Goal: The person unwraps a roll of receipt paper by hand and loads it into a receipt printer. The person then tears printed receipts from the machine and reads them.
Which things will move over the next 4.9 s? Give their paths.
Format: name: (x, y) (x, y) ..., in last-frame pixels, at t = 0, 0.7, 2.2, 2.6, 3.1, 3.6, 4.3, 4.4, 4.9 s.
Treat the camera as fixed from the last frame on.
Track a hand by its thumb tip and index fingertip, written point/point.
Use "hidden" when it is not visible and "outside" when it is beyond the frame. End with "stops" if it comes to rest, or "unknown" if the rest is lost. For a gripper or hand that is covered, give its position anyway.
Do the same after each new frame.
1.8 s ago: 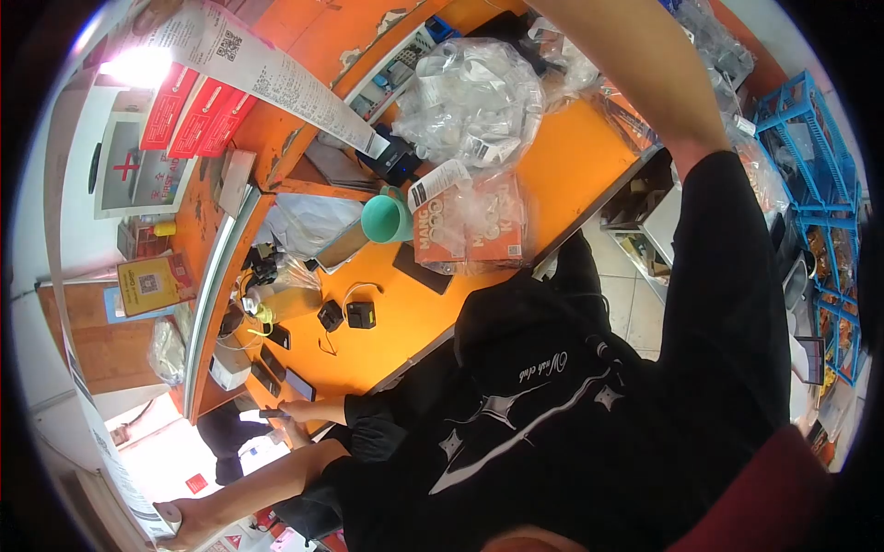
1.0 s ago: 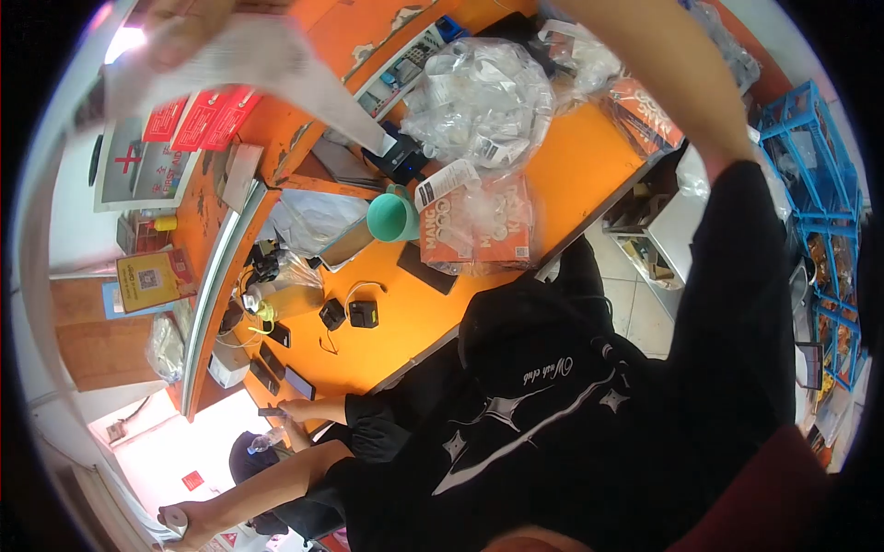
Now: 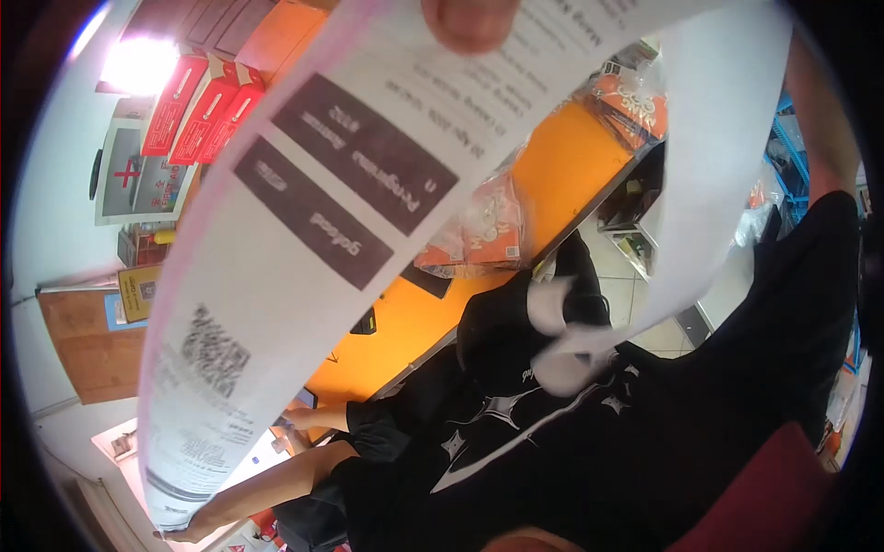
white receipt paper roll: hidden hidden (390, 294) (399, 297) (392, 286) (398, 266) (371, 183) (367, 155) hidden
long strip of printed receipts: (325, 193) (445, 334) (373, 284) (400, 260) (390, 293) (393, 285) (411, 275) (412, 286) (416, 301)
left hand: (170, 482)/(165, 490) (441, 323)/(446, 319) (348, 291)/(362, 269) (383, 267)/(396, 249) (388, 280)/(402, 265) (392, 279)/(410, 265) (391, 269)/(415, 256) (397, 277)/(419, 268) (404, 290)/(426, 278)
right hand: (210, 239)/(194, 185) (388, 151)/(378, 146) (387, 270)/(386, 260) (422, 293)/(384, 269) (412, 302)/(379, 271) (409, 281)/(391, 254) (377, 197)/(382, 183) (373, 164)/(377, 156) (356, 150)/(357, 146)

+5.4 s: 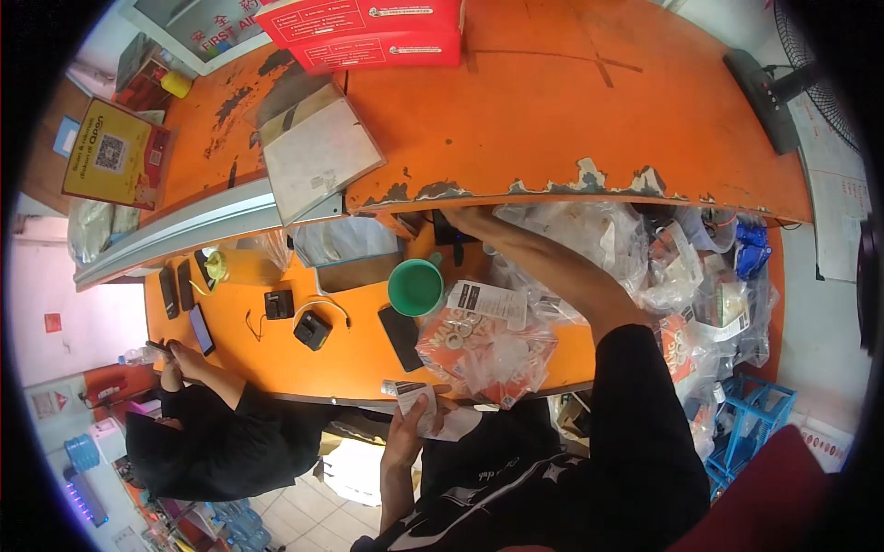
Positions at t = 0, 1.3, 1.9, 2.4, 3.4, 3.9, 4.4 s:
long strip of printed receipts: (425, 410) hidden (464, 299) (517, 334) (607, 393) (637, 381) (609, 408)
orange food box in a plastic bag: (675, 345) (675, 345) (675, 345) (675, 345) (674, 335) (688, 343) (781, 289)
left hand: (421, 395)/(442, 390) (488, 238)/(469, 211) (514, 295)/(521, 272) (499, 317)/(511, 294) (615, 401)/(605, 401) (646, 391)/(634, 387) (609, 422)/(609, 422)
right hand: (435, 196)/(439, 198) (479, 183)/(479, 175) (463, 197)/(461, 186) (461, 194)/(457, 185) (678, 352)/(690, 342) (703, 370)/(704, 359) (826, 303)/(832, 291)

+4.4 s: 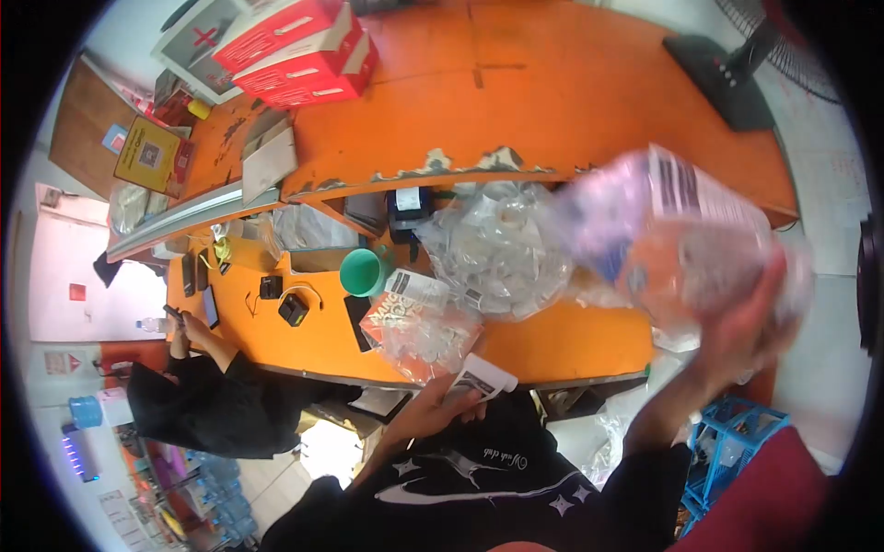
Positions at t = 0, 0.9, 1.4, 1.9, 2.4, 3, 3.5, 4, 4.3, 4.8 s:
long strip of printed receipts: (481, 379) (289, 388) (371, 412) outside outside outside outside outside outside outside
orange food box in a plastic bag: (673, 246) (272, 155) hidden hidden hidden hidden hidden hidden hidden hidden
left hand: (476, 392)/(485, 396) (282, 390)/(305, 377) (315, 410)/(354, 376) outside unknown
right hand: (765, 262)/(780, 250) (341, 327)/(356, 303) (417, 481)/(422, 479) outside outside outside outside outside outside outside

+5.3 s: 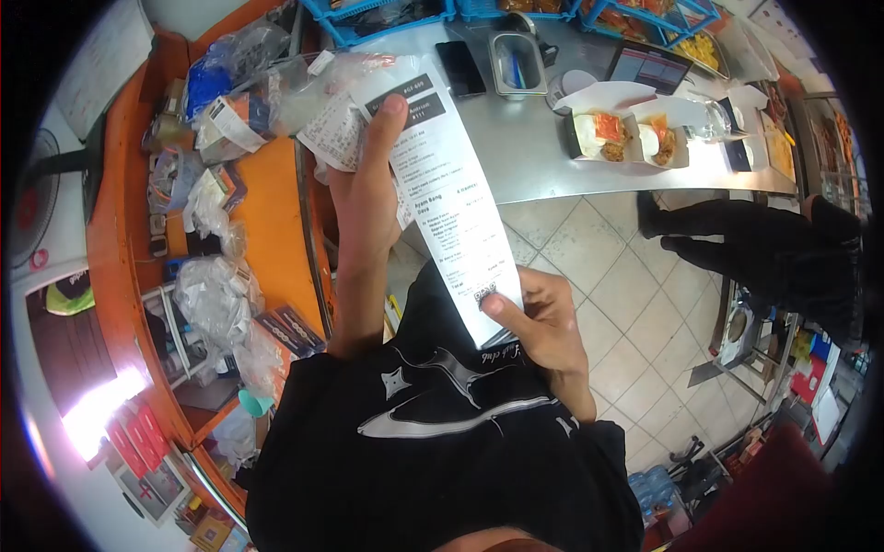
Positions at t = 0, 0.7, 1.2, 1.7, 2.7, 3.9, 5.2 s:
long strip of printed receipts: (442, 200) (434, 210) (594, 142) (747, 206) (743, 148) (729, 154) (720, 103)
left hand: (391, 107)/(388, 88) (473, 212)/(479, 202) (594, 151)/(590, 154) (665, 142)/(642, 118) (748, 124)/(726, 100) (736, 178)/(731, 155) (722, 63)/(712, 61)
right hand: (484, 302)/(473, 288) (482, 251)/(477, 249) (603, 293)/(610, 281) (756, 191)/(748, 188) (744, 182)/(732, 174) (749, 178)/(747, 175) (714, 187)/(724, 165)

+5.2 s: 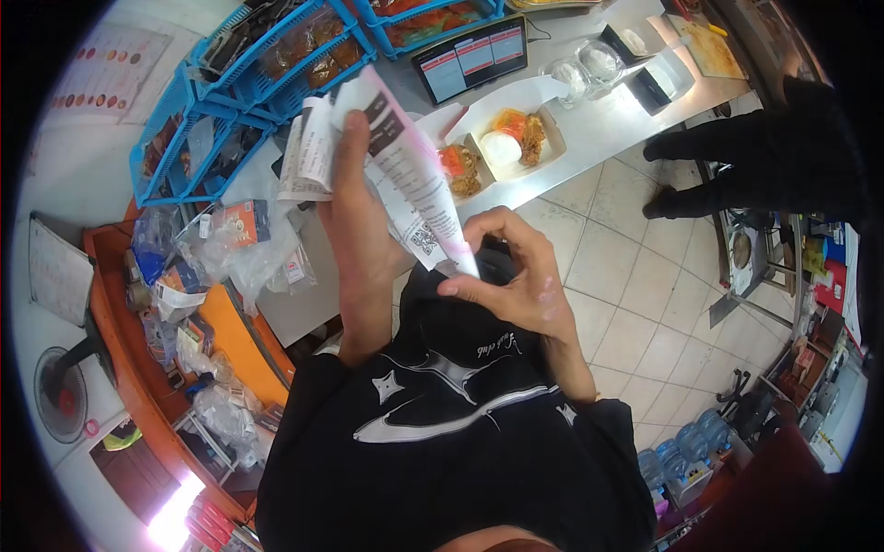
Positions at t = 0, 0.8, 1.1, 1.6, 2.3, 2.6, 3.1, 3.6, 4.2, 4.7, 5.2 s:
long strip of printed receipts: (398, 172) (468, 198) (468, 213) (440, 211) (410, 220) (414, 215) (473, 191) (418, 219) (438, 225) (588, 146) (645, 116)
left hand: (350, 122)/(366, 110) (471, 226)/(470, 181) (476, 243)/(476, 198) (441, 207)/(420, 165) (377, 143)/(353, 127) (355, 123)/(353, 102) (387, 177)/(387, 174) (463, 211)/(464, 204) (487, 252)/(479, 193) (559, 121)/(550, 108) (649, 111)/(645, 94)
right hand: (448, 289)/(465, 242) (521, 240)/(521, 206) (504, 237)/(530, 183) (477, 256)/(476, 239) (471, 304)/(463, 279) (481, 281)/(472, 279) (502, 213)/(483, 220) (468, 246)/(472, 254) (482, 251)/(486, 237) (617, 207)/(616, 213) (645, 133)/(647, 142)

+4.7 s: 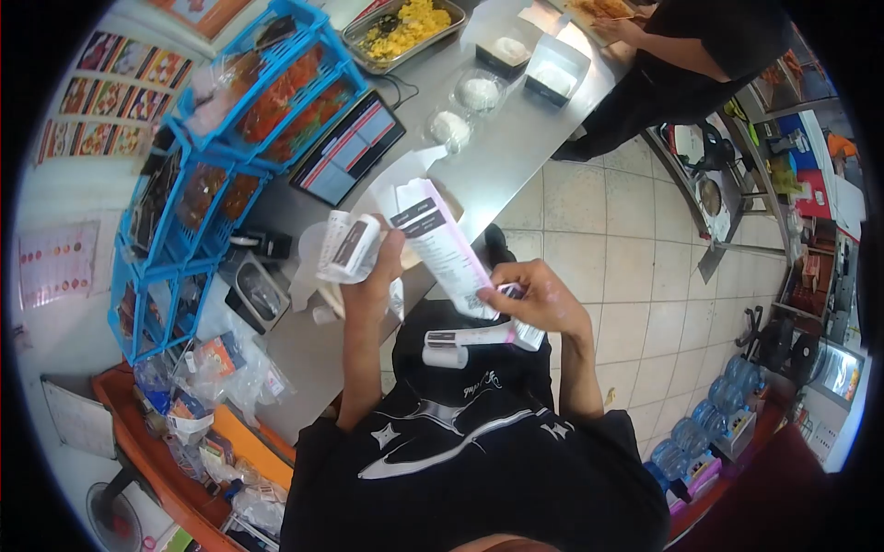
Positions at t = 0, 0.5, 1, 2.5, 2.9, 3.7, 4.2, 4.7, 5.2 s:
long strip of printed receipts: (435, 248) (542, 130) (546, 129) (541, 131) (536, 126) (493, 180) (411, 280) (347, 356) (336, 380)
left hand: (393, 241)/(387, 225) (542, 126)/(531, 109) (529, 94)/(535, 102) (532, 132)/(527, 124) (541, 128)/(525, 116) (497, 165)/(481, 164) (352, 262)/(341, 256) (253, 354)/(246, 345) (226, 388)/(225, 376)
right hand: (486, 296)/(490, 299) (551, 147)/(556, 155) (560, 140)/(557, 146) (567, 102)/(570, 97) (549, 113)/(550, 110) (518, 178)/(504, 149) (494, 322)/(471, 303) (469, 378)/(453, 363) (467, 383)/(465, 359)

